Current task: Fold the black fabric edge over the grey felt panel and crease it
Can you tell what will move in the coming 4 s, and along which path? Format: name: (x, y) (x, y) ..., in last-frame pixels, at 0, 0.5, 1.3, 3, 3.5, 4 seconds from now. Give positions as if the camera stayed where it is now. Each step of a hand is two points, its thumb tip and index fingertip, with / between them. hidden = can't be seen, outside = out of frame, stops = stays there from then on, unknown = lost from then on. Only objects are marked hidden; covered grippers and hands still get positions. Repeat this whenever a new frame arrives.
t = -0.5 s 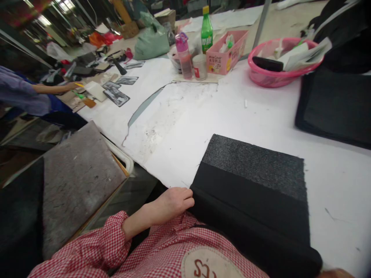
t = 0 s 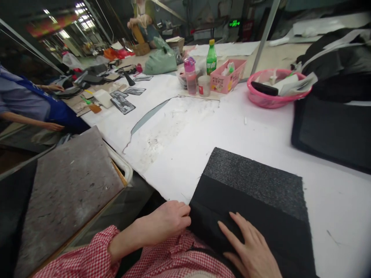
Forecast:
black fabric sheet: (223, 247) (227, 238) (229, 233) hidden hidden hidden
black fabric sheet: (252, 212) (252, 212) (252, 212) hidden (224, 204) (237, 217)
left hand: (188, 225)/(183, 226) (201, 237)/(220, 210) (200, 212)/(210, 214) unknown
right hand: (227, 243)/(219, 221) (242, 243)/(233, 232) (228, 214)/(226, 203) unknown

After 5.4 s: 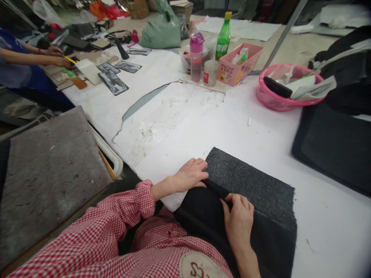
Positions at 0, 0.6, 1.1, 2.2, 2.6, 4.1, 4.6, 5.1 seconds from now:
left hand: (206, 187)/(201, 178) (213, 191)/(210, 188) (213, 191)/(210, 188) (207, 182)/(208, 181) (203, 180)/(204, 181) stops
right hand: (225, 198)/(226, 200) (232, 203)/(235, 200) (299, 241)/(307, 232) (221, 191)/(215, 184) (223, 192)/(214, 183) stops

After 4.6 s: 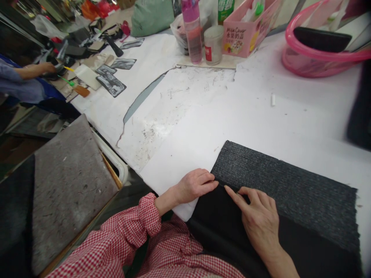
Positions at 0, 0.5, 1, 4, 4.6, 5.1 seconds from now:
black fabric sheet: (258, 238) (258, 238) (257, 238) (257, 225) (262, 248) (266, 250)
left hand: (213, 185)/(217, 184) (214, 185)/(218, 185) (213, 185)/(220, 184) (215, 194)/(232, 194) (222, 197)/(233, 191) (227, 199)/(238, 194)
right hand: (243, 198)/(228, 187) (243, 198)/(228, 187) (243, 198)/(228, 187) (239, 198)/(238, 195) (257, 207)/(245, 197) (256, 207)/(246, 197)

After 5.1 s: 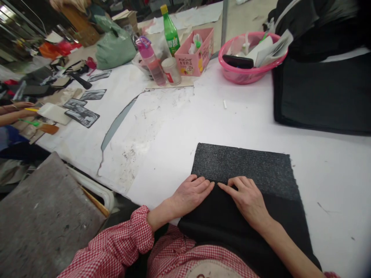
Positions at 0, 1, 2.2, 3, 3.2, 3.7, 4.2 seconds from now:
black fabric sheet: (241, 220) (242, 218) (250, 222) (254, 224) stops
left hand: (206, 191)/(214, 184) (214, 192)/(225, 186) (230, 195)/(241, 190) (239, 197)/(253, 193) (243, 198)/(256, 193) (252, 201)/(264, 195) (259, 202)/(272, 197)
right hand: (229, 190)/(220, 184) (244, 193)/(234, 187) (266, 197)/(254, 193) (276, 200)/(264, 194) (276, 201)/(264, 194) (294, 205)/(279, 198) (296, 206)/(281, 198)

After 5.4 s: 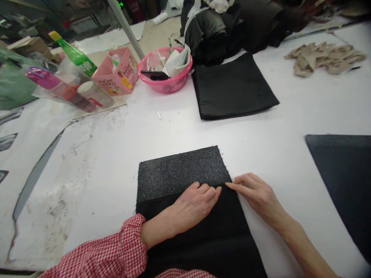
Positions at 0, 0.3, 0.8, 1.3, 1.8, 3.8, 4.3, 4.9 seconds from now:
black fabric sheet: (194, 230) (194, 231) (193, 232) (193, 231) (192, 235) (185, 231) (171, 270) (189, 261)
left hand: (212, 199)/(221, 188) (211, 198)/(222, 189) (214, 199)/(223, 188) (216, 198)/(226, 188) (223, 197)/(228, 187) (155, 211)/(156, 208) (123, 261)/(128, 254) outside
right hand: (239, 187)/(227, 184) (243, 188)/(235, 179) (239, 187)/(230, 185) (239, 190)/(230, 186) (245, 192)/(232, 183) (223, 214)/(227, 202) unknown

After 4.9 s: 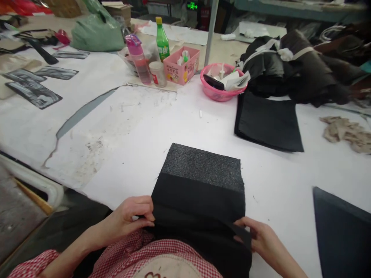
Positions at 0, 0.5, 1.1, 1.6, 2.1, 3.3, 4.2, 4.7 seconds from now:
black fabric sheet: (200, 232) (197, 233) (182, 242) (180, 239) (181, 233) hidden hidden hidden
black fabric sheet: (200, 197) (200, 197) (200, 197) (200, 197) (201, 195) (194, 203) (194, 208) (198, 206)
left hand: (153, 219)/(149, 225) (153, 221)/(151, 226) (156, 231)/(155, 233) (152, 243)/(145, 246) (158, 244)/(175, 206) (173, 183)/(176, 171) (170, 179)/(167, 180) (170, 179)/(167, 180)
right hand: (238, 233)/(234, 225) (242, 251)/(234, 241) (208, 246)/(203, 225) (201, 243)/(196, 243) (198, 219)/(197, 214) (186, 184)/(186, 186) (187, 182)/(188, 178) (219, 191)/(228, 192)

